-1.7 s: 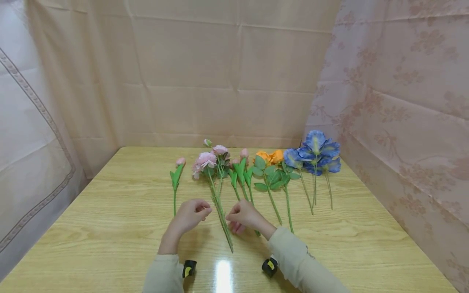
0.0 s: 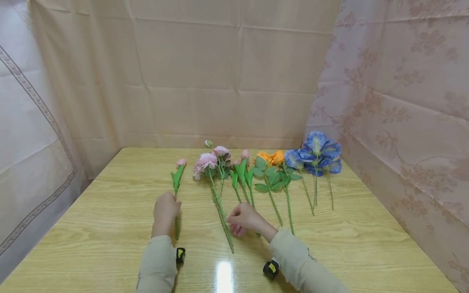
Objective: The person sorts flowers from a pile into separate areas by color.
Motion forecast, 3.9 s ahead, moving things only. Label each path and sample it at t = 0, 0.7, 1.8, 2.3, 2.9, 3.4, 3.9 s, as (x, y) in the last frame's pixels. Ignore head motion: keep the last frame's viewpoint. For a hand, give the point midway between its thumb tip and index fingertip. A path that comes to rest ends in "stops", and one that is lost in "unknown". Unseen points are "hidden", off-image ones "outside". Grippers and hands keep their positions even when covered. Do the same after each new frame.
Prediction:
pink tulip with green leaves: (176, 186) (176, 187) (173, 176) (191, 169) (208, 170) (218, 171) (220, 173)
left hand: (178, 206) (176, 214) (177, 204) (196, 199) (214, 202) (223, 204) (226, 204)

